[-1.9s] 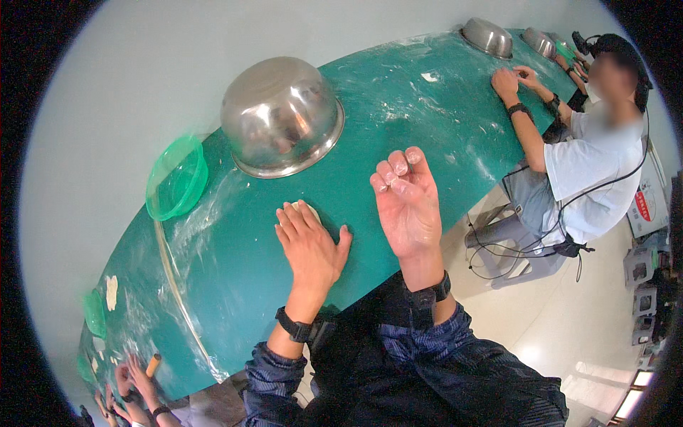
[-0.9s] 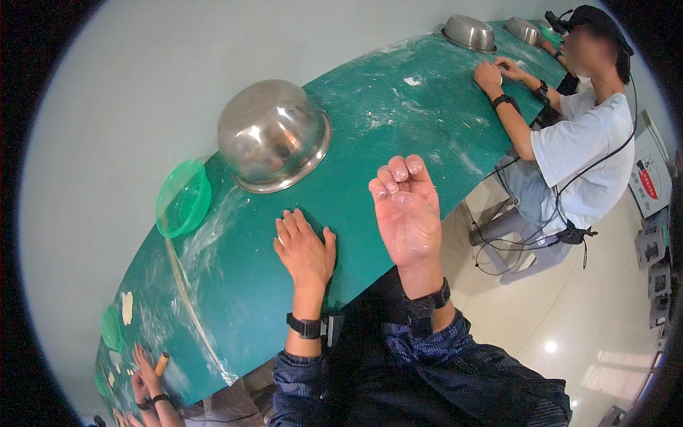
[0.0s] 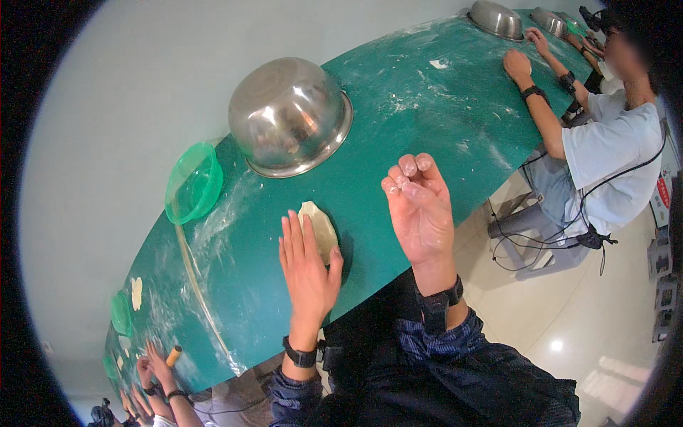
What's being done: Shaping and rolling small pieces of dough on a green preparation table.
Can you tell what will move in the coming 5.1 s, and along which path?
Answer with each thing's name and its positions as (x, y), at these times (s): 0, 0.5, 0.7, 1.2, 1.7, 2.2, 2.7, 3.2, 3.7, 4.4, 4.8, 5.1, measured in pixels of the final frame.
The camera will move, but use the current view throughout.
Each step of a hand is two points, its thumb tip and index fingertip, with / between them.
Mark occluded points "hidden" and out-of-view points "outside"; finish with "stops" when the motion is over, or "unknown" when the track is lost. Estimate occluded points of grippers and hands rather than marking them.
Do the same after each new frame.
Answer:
pale lump of dough: (318, 232) (324, 224) (323, 224) (321, 223) (320, 228) (320, 236) (324, 226) (322, 217) (321, 224) (345, 257) (361, 248) (333, 234)
left hand: (332, 250)/(304, 216) (340, 215)/(303, 192) (339, 209)/(303, 185) (336, 214)/(303, 192) (340, 236)/(311, 209) (340, 257)/(314, 224) (341, 225)/(314, 188) (313, 190)/(290, 169) (316, 218)/(308, 207) (361, 283)/(353, 258) (376, 246)/(359, 208) (322, 213)/(319, 188)
right hand: (407, 188)/(421, 165) (396, 184)/(403, 167) (391, 190)/(396, 173) (385, 201)/(393, 190) (382, 201)/(387, 190) (382, 192)/(385, 182) (377, 195)/(376, 185) (372, 202)/(374, 192) (373, 194)/(374, 186) (373, 200)/(374, 192) (371, 202)/(371, 192) (370, 202)/(370, 189)

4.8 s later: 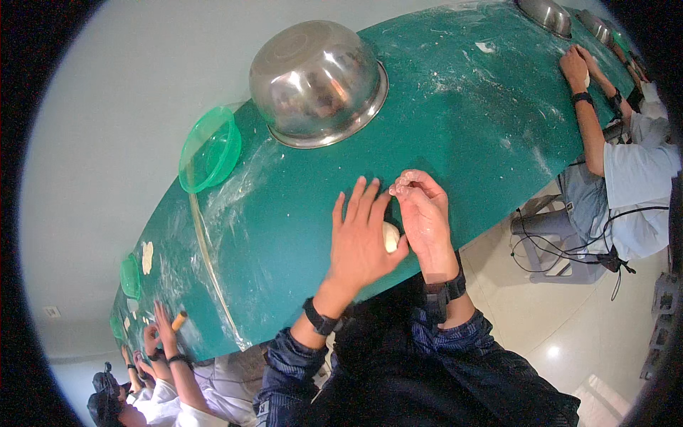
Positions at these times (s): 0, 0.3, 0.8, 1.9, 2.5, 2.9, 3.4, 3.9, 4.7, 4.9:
pale lump of dough: (385, 237) (356, 217) (343, 248) (354, 209) (350, 217) (352, 234) (349, 259) (358, 217) (358, 201) (359, 219)
left hand: (401, 236)/(388, 193) (348, 193)/(346, 165) (330, 264)/(339, 243) (366, 188)/(335, 149) (357, 209)/(341, 173) (360, 255)/(345, 219) (376, 306)/(352, 265) (374, 223)/(338, 178) (373, 201)/(335, 165) (376, 226)/(336, 184)
right hand: (403, 189)/(404, 178) (402, 188)/(403, 174) (404, 186)/(406, 171) (401, 185)/(404, 169) (398, 188)/(398, 168) stops

